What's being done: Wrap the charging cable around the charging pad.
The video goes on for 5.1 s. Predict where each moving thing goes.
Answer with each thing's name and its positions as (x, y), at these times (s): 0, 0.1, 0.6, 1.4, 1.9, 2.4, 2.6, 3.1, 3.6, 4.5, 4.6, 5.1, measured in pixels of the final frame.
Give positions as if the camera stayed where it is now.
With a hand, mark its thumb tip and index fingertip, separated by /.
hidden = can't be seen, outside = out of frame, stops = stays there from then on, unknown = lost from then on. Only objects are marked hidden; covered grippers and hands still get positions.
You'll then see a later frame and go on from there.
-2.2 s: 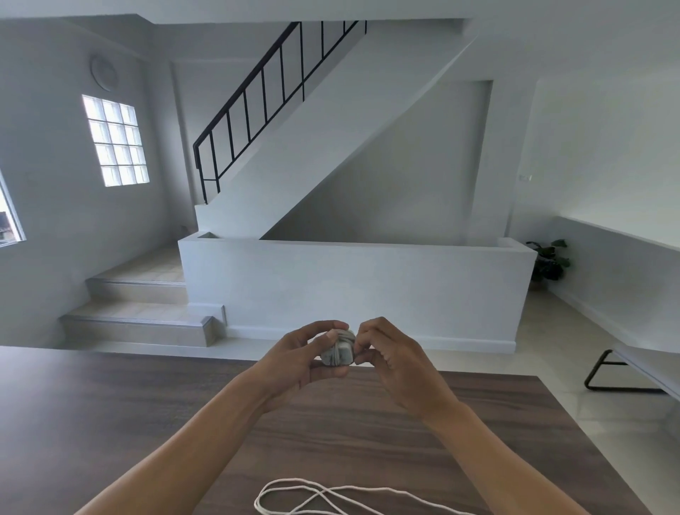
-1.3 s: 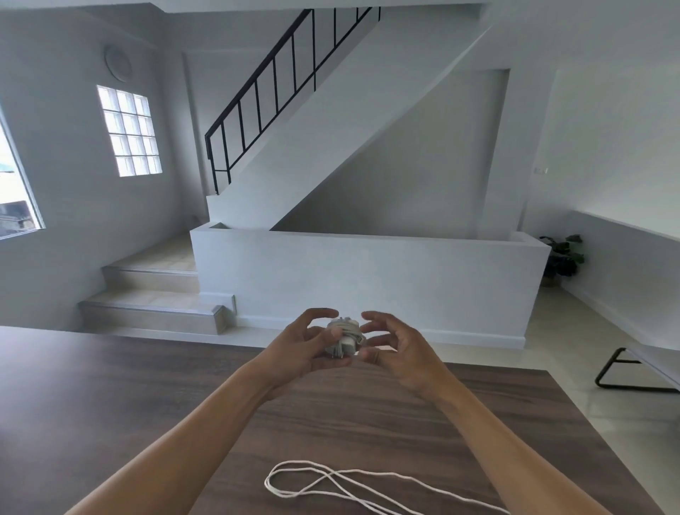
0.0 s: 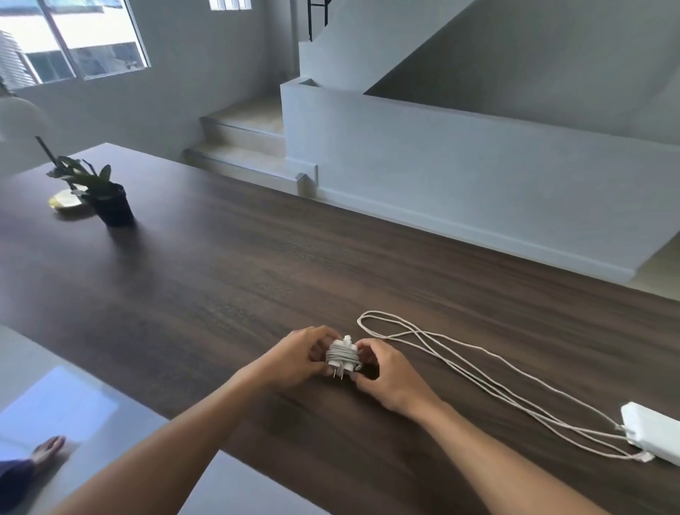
large square white charger with long cable: (652, 432) (652, 432) (652, 432) (652, 432) outside outside outside outside outside outside outside outside
left hand: (327, 372)/(342, 345) (326, 373)/(339, 343) (348, 339)/(368, 320) (545, 348)/(532, 346) (669, 422)/(658, 397) (668, 393)/(647, 380) outside/(665, 302) outside (605, 175)/(604, 183) (580, 125)/(561, 150) (591, 123)/(579, 147) (643, 175)/(635, 185)
right hand: (352, 378)/(352, 349) (355, 383)/(354, 344) (410, 335)/(408, 338) (616, 376)/(610, 384) outside outside outside (669, 231)/(644, 243) (635, 178)/(653, 189) (610, 189)/(578, 203) (601, 201)/(572, 213) (652, 180)/(661, 202)

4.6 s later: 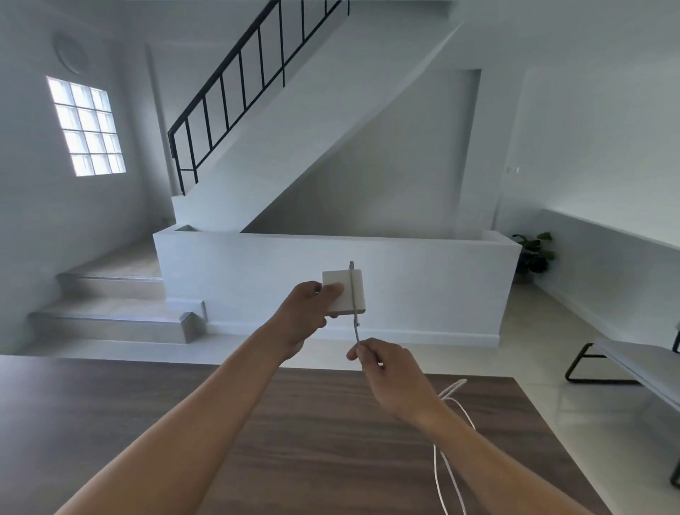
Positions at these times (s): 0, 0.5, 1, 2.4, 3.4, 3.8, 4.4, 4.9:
large square white charger with long cable: (343, 291) (378, 345) (387, 350) (341, 186) (379, 193) (388, 230) (363, 298) (342, 269)
left hand: (337, 285)/(340, 301) (368, 329)/(374, 332) (369, 334)/(357, 334) (315, 198)/(317, 212) (362, 206)/(362, 215) (381, 237)/(384, 250) (364, 299)/(357, 299) (347, 265)/(328, 278)
right hand: (362, 346)/(347, 359) (389, 322)/(393, 344) (403, 305)/(398, 322) (433, 353)/(418, 359) (380, 288)/(365, 303) (389, 282)/(383, 299) (391, 270)/(394, 282) (375, 279)/(368, 287)

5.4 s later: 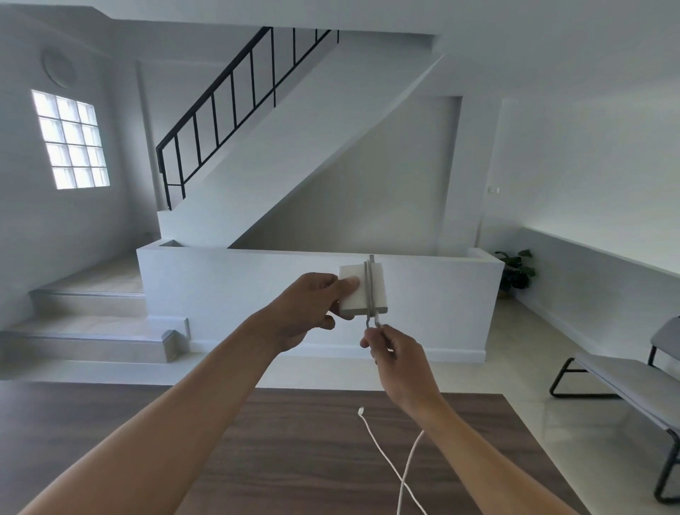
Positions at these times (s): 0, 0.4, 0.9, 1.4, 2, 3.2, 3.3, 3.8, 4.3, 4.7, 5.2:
large square white charger with long cable: (362, 288) (362, 330) (357, 331) (354, 312) (347, 287) (301, 219) (318, 210) (337, 215) (331, 254) (326, 247) (323, 263)
left hand: (354, 279)/(356, 301) (358, 317)/(358, 328) (354, 322)/(343, 320) (350, 301)/(341, 305) (339, 277)/(334, 291) (292, 216)/(298, 221) (312, 205)/(321, 214) (329, 210)/(336, 221) (322, 248)/(324, 261) (318, 240)/(321, 245) (312, 258)/(316, 270)
right hand: (370, 330)/(363, 350) (382, 306)/(384, 320) (379, 291)/(381, 311) (388, 299)/(381, 316) (353, 352)/(339, 368) (429, 429)/(417, 440) (416, 418)/(397, 422) (423, 361)/(406, 381) (397, 442)/(413, 460) (421, 417)/(396, 400) (420, 411)/(405, 422)

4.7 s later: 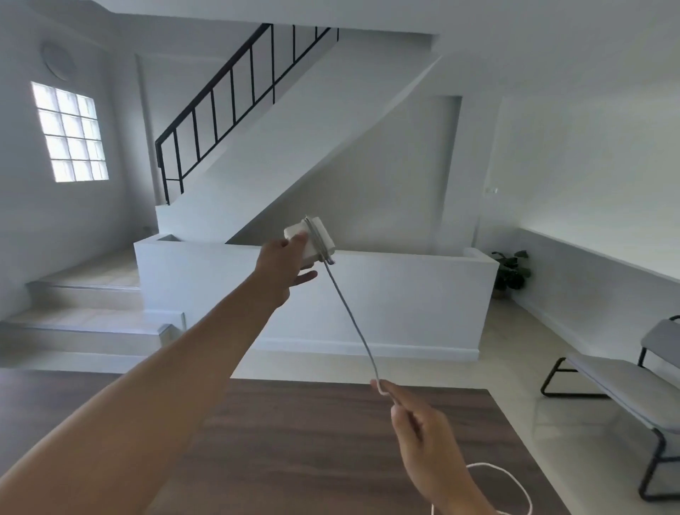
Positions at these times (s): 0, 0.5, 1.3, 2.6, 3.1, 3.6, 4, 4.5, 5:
large square white charger with long cable: (310, 241) (307, 256) (336, 250) (346, 297) (355, 285) (368, 332) (343, 338) (335, 271) (365, 291)
left hand: (303, 234)/(307, 240) (299, 252)/(302, 264) (328, 241)/(327, 248) (344, 286)/(332, 293) (347, 272)/(342, 289) (361, 315)/(353, 333) (344, 326)/(340, 324) (326, 258)/(324, 279) (355, 275)/(353, 298)
right hand: (395, 404)/(371, 387) (394, 398)/(379, 408) (360, 299)/(340, 310) (370, 291)/(367, 308) (351, 333)/(340, 355) (377, 330)/(375, 348) (367, 294)/(369, 313) (350, 315)/(338, 334) (380, 312)/(378, 331)

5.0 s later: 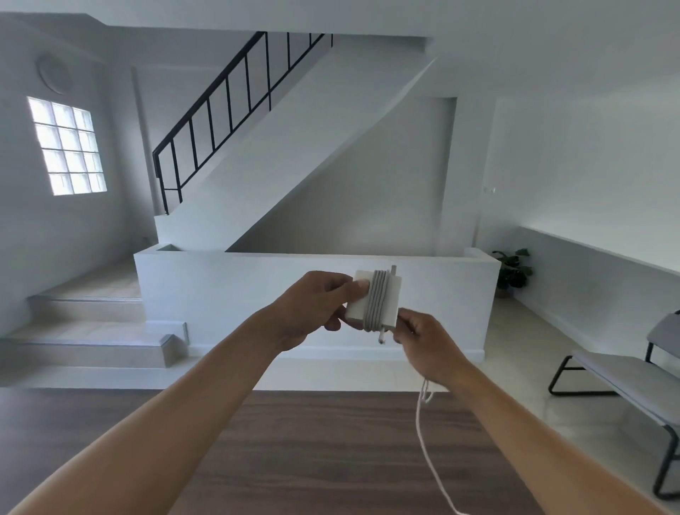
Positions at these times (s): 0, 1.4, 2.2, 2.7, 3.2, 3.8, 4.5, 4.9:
large square white charger with long cable: (374, 299) (371, 274) (422, 331) (387, 339) (392, 316) (394, 375) (351, 335) (357, 329)
left hand: (364, 284)/(363, 307) (358, 261)/(365, 281) (418, 307)/(413, 324) (392, 325)/(376, 329) (384, 303)/(375, 320) (395, 355)/(392, 357) (345, 320)/(331, 337) (347, 314)/(337, 333)
right hand: (390, 320)/(388, 340) (368, 347)/(360, 369) (435, 320)/(430, 340) (416, 307)/(411, 326) (391, 360)/(374, 372) (414, 350)/(403, 363) (373, 342)/(362, 354) (355, 379)/(336, 384)

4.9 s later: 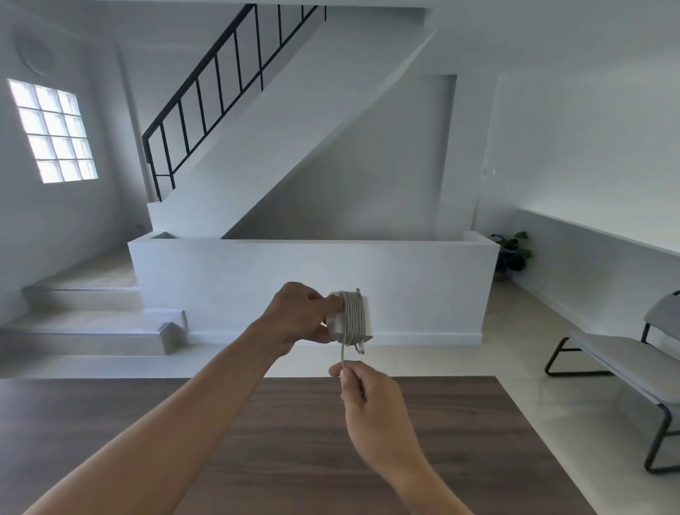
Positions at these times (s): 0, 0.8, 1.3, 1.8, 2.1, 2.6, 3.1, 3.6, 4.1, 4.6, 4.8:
large square white charger with long cable: (350, 316) (371, 366) (363, 335) (368, 321) (370, 319) (367, 316) (355, 310) (352, 311) (345, 296) (337, 298) (343, 300)
left hand: (338, 300)/(328, 320) (372, 344)/(370, 347) (358, 319)/(358, 308) (358, 308)/(364, 295) (362, 306)/(366, 292) (358, 304)/(361, 291) (348, 301)/(350, 288) (344, 303)/(344, 291) (337, 286)/(335, 277) (332, 291)/(331, 284) (338, 293)/(336, 287)
right hand: (347, 368)/(327, 374) (392, 315)/(387, 331) (385, 313)/(381, 323) (392, 309)/(382, 305) (397, 303)/(389, 297) (390, 302)/(388, 299) (381, 297)/(376, 295) (377, 298)/(369, 300) (363, 284)/(360, 288) (340, 299)/(348, 285) (343, 304)/(350, 290)

